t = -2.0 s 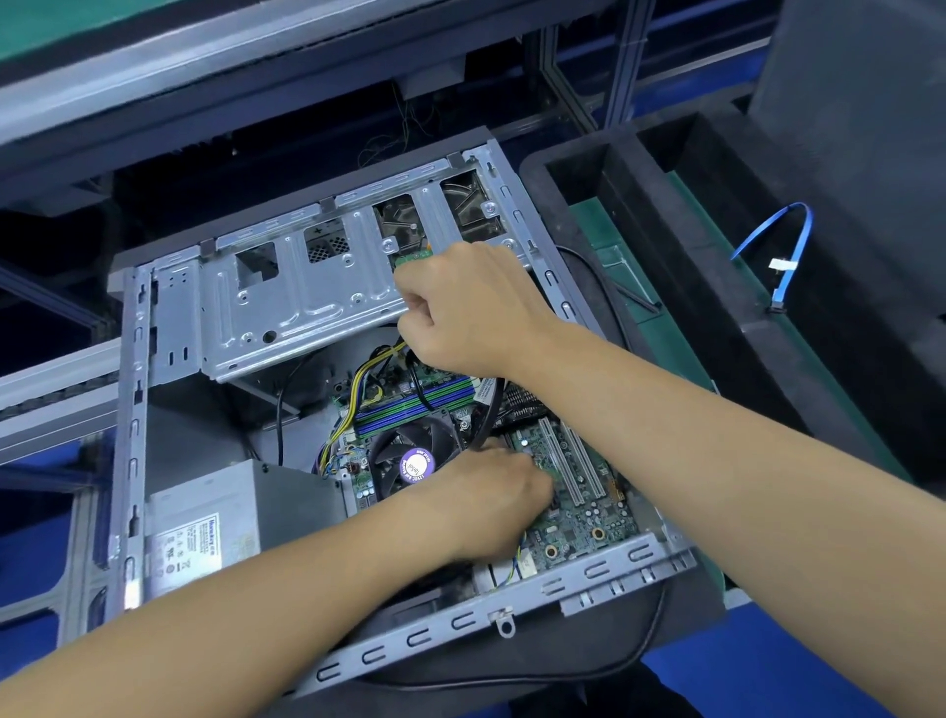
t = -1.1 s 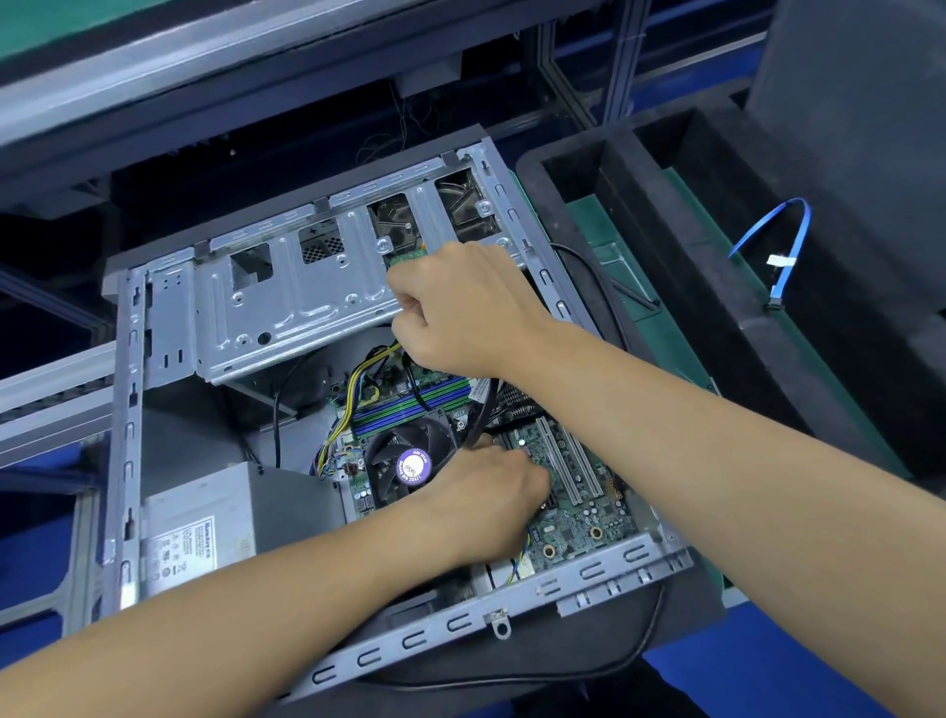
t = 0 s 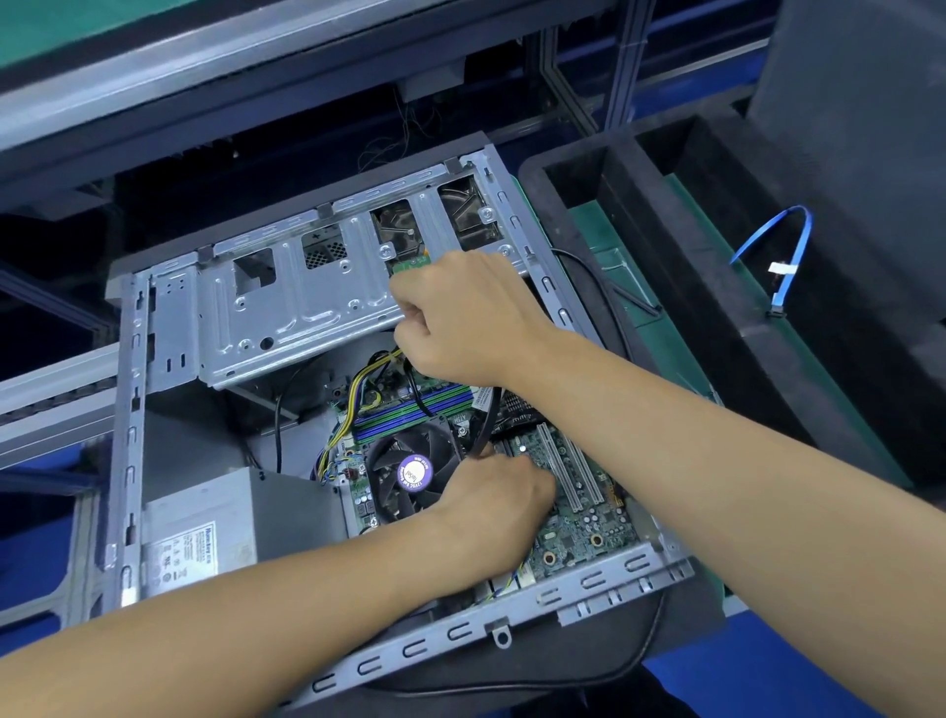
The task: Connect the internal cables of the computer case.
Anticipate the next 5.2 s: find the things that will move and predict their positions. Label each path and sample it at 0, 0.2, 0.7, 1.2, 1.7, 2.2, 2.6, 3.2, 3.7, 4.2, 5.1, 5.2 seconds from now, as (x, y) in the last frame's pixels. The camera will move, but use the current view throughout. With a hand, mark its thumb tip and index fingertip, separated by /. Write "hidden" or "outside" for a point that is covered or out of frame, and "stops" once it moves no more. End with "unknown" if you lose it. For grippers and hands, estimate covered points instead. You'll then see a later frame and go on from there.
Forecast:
black internal cable bundle: (486, 425) (486, 424) (485, 424) (490, 423) (498, 420) (498, 420) (498, 420) (498, 420) (498, 420) (498, 420) (494, 417) (495, 405)
left hand: (495, 488)/(517, 501) (497, 487)/(518, 493) (487, 499)/(512, 501) (493, 507)/(503, 506) (441, 422)/(425, 451) (63, 451)/(65, 455) (186, 545)/(194, 542) (205, 528)/(216, 531) (203, 340)/(211, 347) (416, 350)/(428, 362) (506, 379)/(515, 401) (479, 392)/(508, 396)
right hand: (412, 313)/(424, 318) (414, 313)/(426, 317) (414, 314)/(427, 318) (416, 316)/(431, 322) (402, 317)/(407, 322) (95, 458)/(105, 472) (44, 535)/(58, 528) (62, 533)/(79, 524) (161, 313)/(194, 338) (576, 320)/(584, 345) (551, 417)/(547, 403) (563, 430)/(556, 371)

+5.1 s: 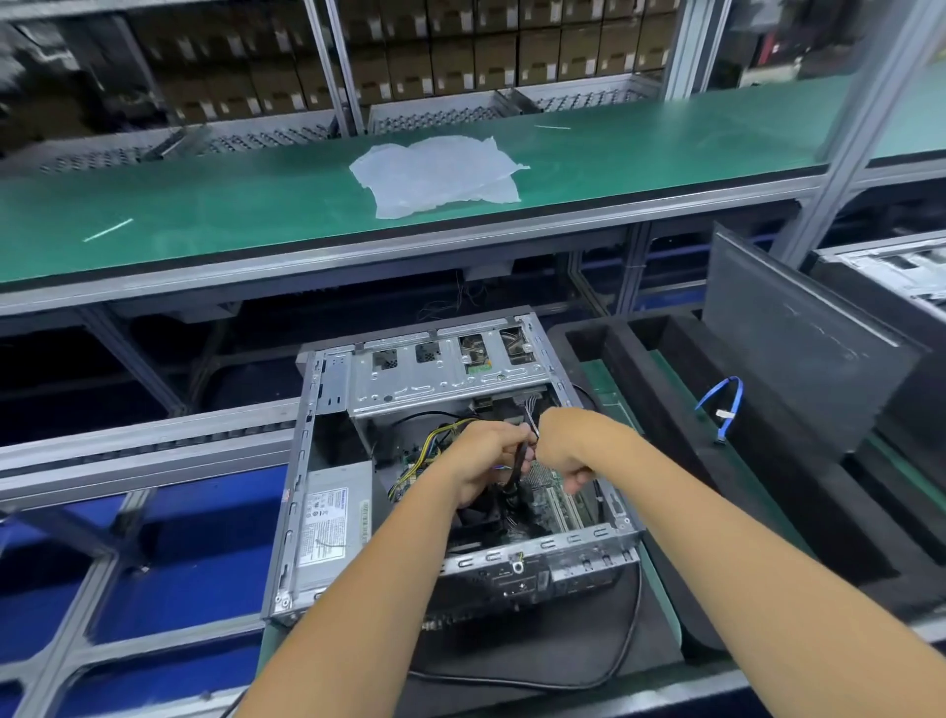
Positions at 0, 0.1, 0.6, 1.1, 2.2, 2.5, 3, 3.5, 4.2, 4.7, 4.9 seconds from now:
white zip tie: hidden hidden (518, 436) (523, 414) stops
left hand: (530, 430)/(534, 441) (512, 439)/(530, 441) (497, 433)/(513, 431) (517, 413)/(519, 405) (526, 409)/(533, 413) stops
right hand: (554, 450)/(553, 449) (561, 461)/(560, 435) (528, 459)/(534, 459) (540, 408)/(527, 425) (539, 403)/(533, 403) (540, 404)/(534, 405) (537, 406)/(532, 407) (537, 404)/(531, 408) (532, 409)/(529, 408) (541, 402)/(533, 396) (542, 403)/(526, 402)

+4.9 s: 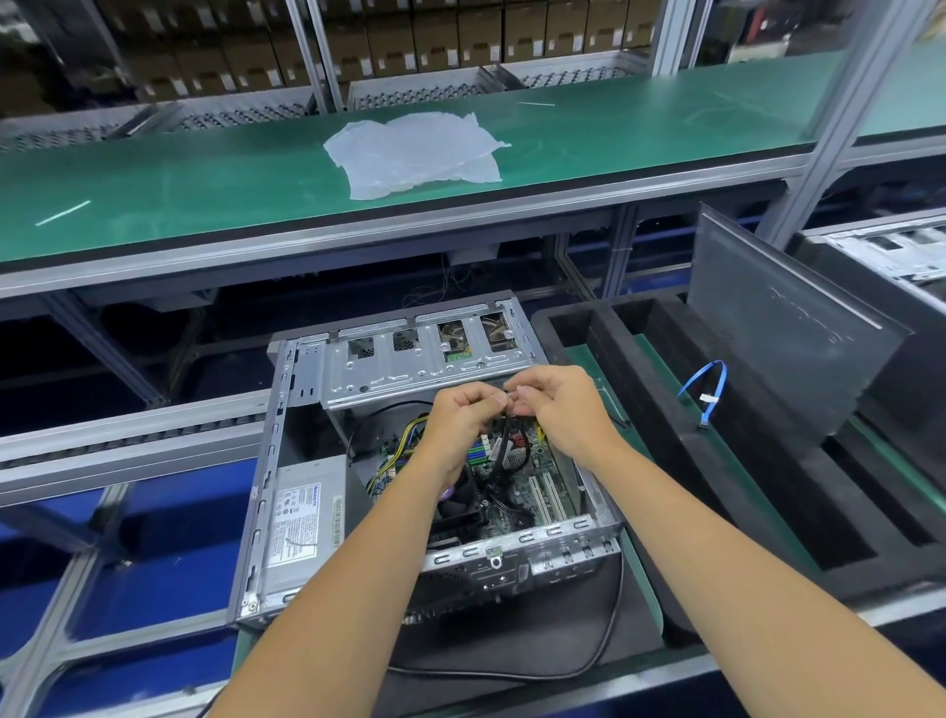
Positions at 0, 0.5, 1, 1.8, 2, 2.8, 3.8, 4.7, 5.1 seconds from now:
black internal cable bundle: (503, 447) (500, 449) (500, 450) (502, 447) (503, 446) (505, 453) (507, 457) (510, 449) (489, 483)
white zip tie: (510, 398) (507, 400) (505, 400) (502, 399) (503, 398) (521, 398) (517, 405) (519, 403) (445, 440)
left hand: (506, 397)/(514, 404) (505, 398)/(513, 405) (504, 399)/(513, 405) (506, 402)/(497, 405) (506, 404)/(499, 405) (508, 411)/(504, 413) (514, 417)/(506, 422) (492, 432)/(502, 409) (390, 419)/(414, 405)
right hand: (523, 391)/(506, 390) (515, 399)/(508, 393) (505, 405)/(508, 405) (508, 403)/(498, 401) (511, 401)/(502, 397) (546, 379)/(547, 369) (538, 387)/(533, 355) (551, 382)/(545, 370) (458, 437)/(436, 421)

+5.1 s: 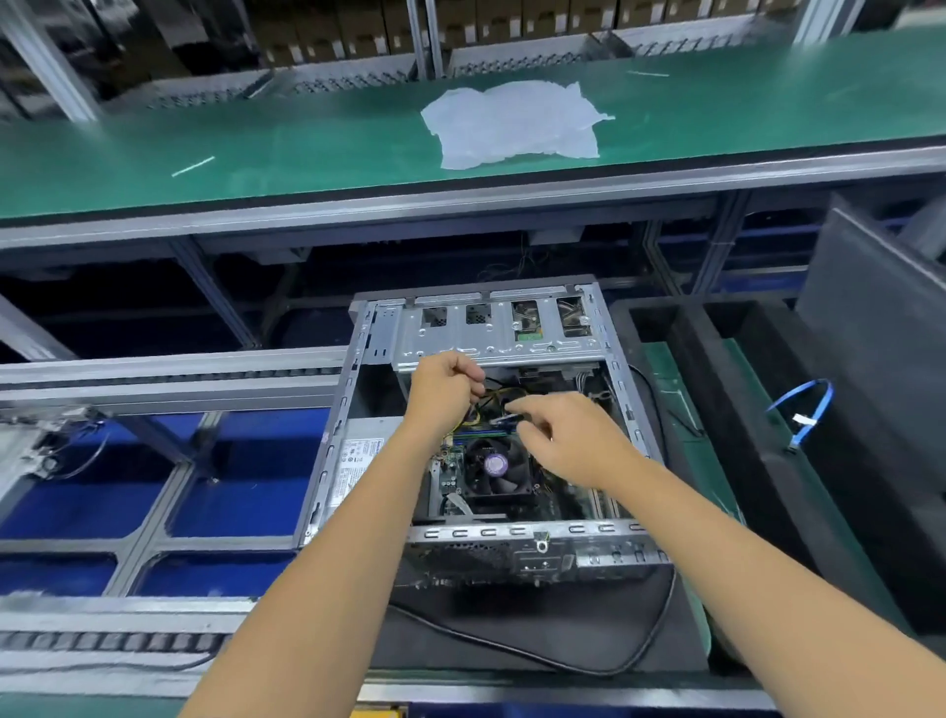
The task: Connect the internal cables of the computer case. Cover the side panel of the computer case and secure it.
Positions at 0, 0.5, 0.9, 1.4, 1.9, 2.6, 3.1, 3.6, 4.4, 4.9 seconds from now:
white foam sheet: (513, 123) (513, 123) (513, 123) (513, 123) (513, 123) (509, 113) (512, 118) (478, 142) (474, 351) (504, 401)
left hand: (454, 389)/(479, 379) (444, 330)/(466, 326) (439, 331)/(452, 324) (446, 307)/(457, 307) (477, 188)/(492, 187) (499, 152)/(501, 132) (488, 148)/(494, 142) (479, 173)/(476, 177) (501, 424)/(492, 437) (527, 458)/(505, 451)
right hand: (519, 417)/(498, 398) (479, 336)/(503, 373) (500, 364)/(477, 389) (472, 377)/(457, 389) (494, 227)/(498, 231) (520, 153)/(513, 157) (522, 147)/(508, 148) (524, 183)/(516, 186) (537, 434)/(535, 440) (506, 435)/(490, 394)

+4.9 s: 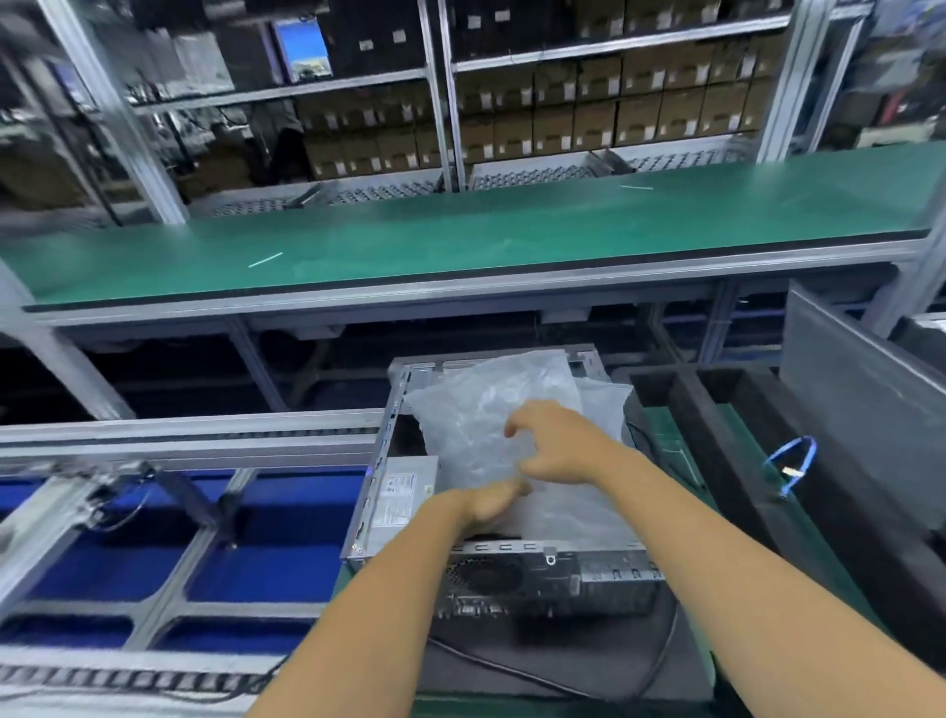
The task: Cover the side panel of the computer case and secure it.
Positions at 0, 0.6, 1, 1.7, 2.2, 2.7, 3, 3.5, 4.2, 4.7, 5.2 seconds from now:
dark gray side panel: (872, 407) (872, 407) (872, 407) (872, 407) (872, 407) (872, 407) (872, 407) (763, 334) (773, 399) (789, 393) (724, 355)
white foam sheet: (517, 441) (526, 454) (532, 467) (514, 485) (503, 477) (525, 476) stops
left hand: (537, 487)/(519, 487) (539, 499)/(534, 508) (509, 456)/(505, 446) (521, 481)/(511, 476) (486, 517)/(491, 518) (558, 428)/(566, 433) (654, 413)/(663, 421) (841, 379)/(842, 390) (945, 380)/(933, 389) (930, 316)/outside (763, 310)/(762, 306)
right hand: (518, 464)/(506, 432) (521, 494)/(512, 462) (512, 475)/(511, 476) (526, 491)/(532, 480) (517, 464)/(509, 438) (577, 391)/(564, 398) (675, 387)/(657, 389) (863, 345)/(859, 333) outside outside (852, 326)/(854, 333)

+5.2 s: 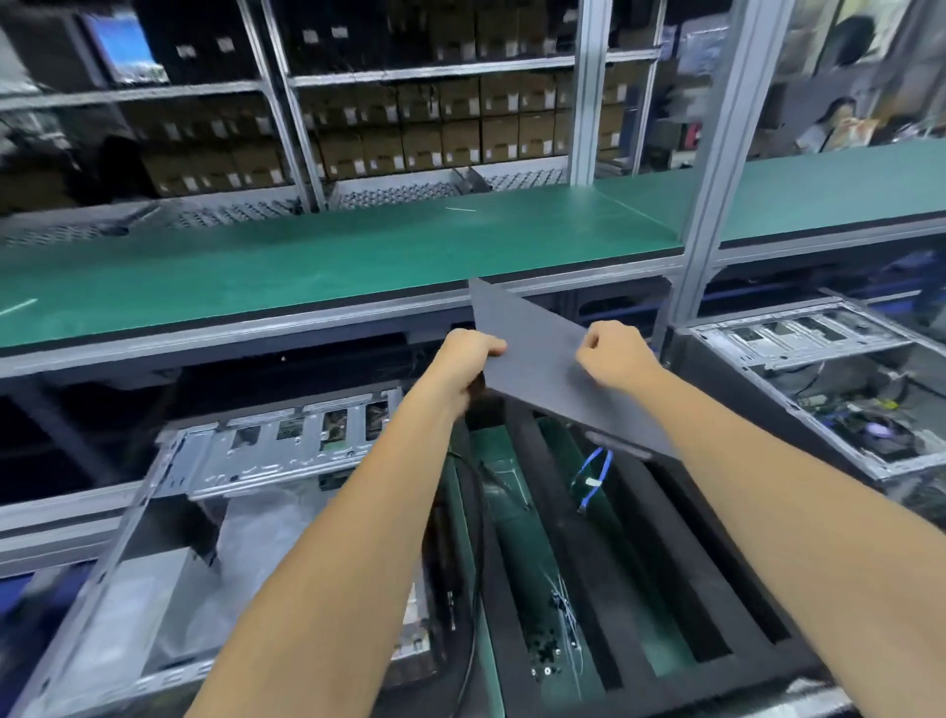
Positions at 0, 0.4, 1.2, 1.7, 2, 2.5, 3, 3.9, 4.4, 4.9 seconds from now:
dark gray side panel: (554, 367) (412, 409) (291, 505) (308, 454) (302, 458) (293, 477) (292, 491) (260, 535) (263, 545) (267, 543)
white foam sheet: (263, 548) (263, 548) (279, 569) (289, 581) (273, 591) (338, 602) hidden hidden hidden hidden
left hand: (504, 348)/(502, 345) (281, 419)/(302, 418) (218, 616)/(211, 608) (351, 631)/(381, 602) (367, 585)/(376, 585) (266, 605)/(276, 582) (265, 673)/(245, 663) (108, 535)/(105, 555) (147, 528)/(126, 515) (145, 529)/(130, 504)
right hand: (593, 352)/(594, 358) (529, 376)/(550, 386) (386, 415)/(407, 434) (410, 411)/(426, 430) (408, 409)/(424, 426) (398, 427)/(417, 442) (403, 437)/(420, 454) (378, 446)/(397, 466) (347, 485)/(389, 455) (338, 485)/(375, 442)

